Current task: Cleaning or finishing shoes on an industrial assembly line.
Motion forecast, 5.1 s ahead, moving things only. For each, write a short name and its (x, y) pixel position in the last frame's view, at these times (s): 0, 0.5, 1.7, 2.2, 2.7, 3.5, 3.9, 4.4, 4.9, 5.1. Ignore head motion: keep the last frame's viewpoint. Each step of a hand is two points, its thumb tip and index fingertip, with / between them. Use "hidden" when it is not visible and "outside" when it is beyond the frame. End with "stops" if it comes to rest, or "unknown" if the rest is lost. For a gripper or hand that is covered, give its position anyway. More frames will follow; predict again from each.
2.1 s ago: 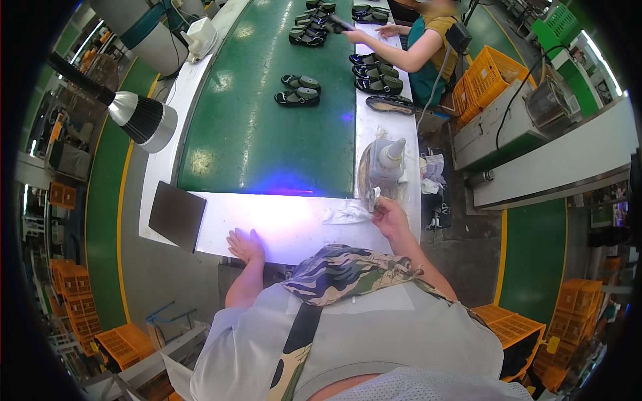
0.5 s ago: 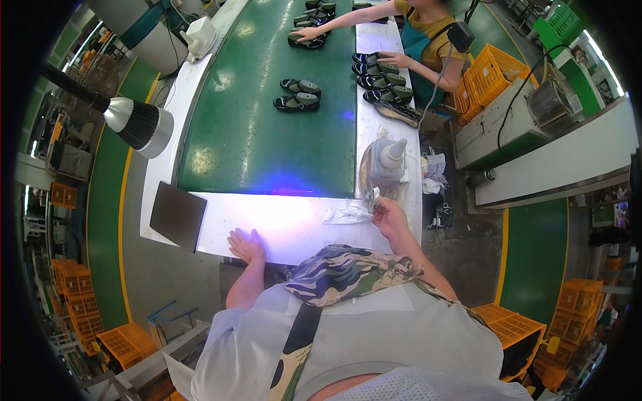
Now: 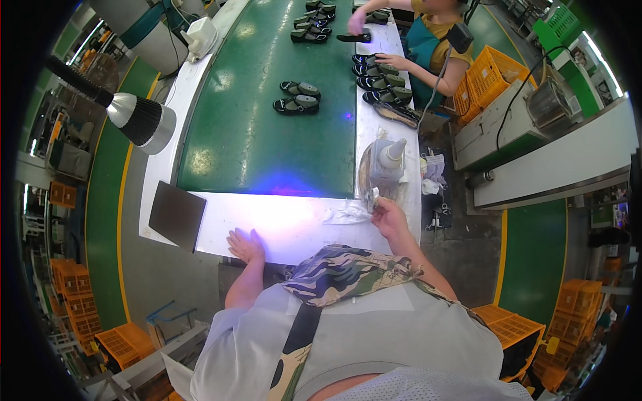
small metal tool with white cloth: (372, 198) (373, 198) (371, 199) (371, 199) (370, 199) (370, 200) (368, 201) (360, 202) (350, 204) (350, 205)
right hand: (380, 198)/(379, 199) (380, 198)/(379, 199) (379, 198)/(378, 199) (379, 198)/(377, 199) (379, 198)/(378, 200) (379, 198)/(378, 200) (376, 199)/(375, 200) (369, 200)/(367, 202) (359, 203)/(358, 205) (362, 205)/(360, 206)

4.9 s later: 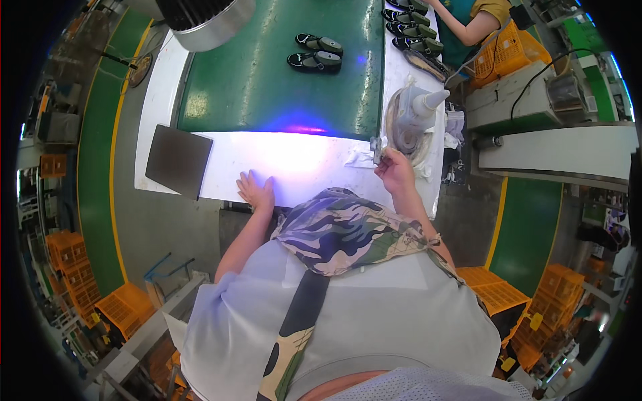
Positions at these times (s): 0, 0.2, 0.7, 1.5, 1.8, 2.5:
black and olive flat shoe: (314, 62) (314, 62) (314, 64) (316, 76) (311, 73) (293, 155)
small metal tool with white cloth: (378, 148) (378, 149) (404, 174) (402, 168) (400, 167) (323, 91)
left hand: (272, 178)/(250, 171) (276, 163)/(257, 152) (319, 53)/(313, 65) (319, 79)/(315, 82) (312, 76)/(314, 76) (293, 131)/(281, 110)
right hand: (388, 148)/(387, 150) (390, 150)/(388, 151) (413, 179)/(412, 179) (412, 172)/(411, 172) (409, 171)/(408, 172) (330, 93)/(338, 85)

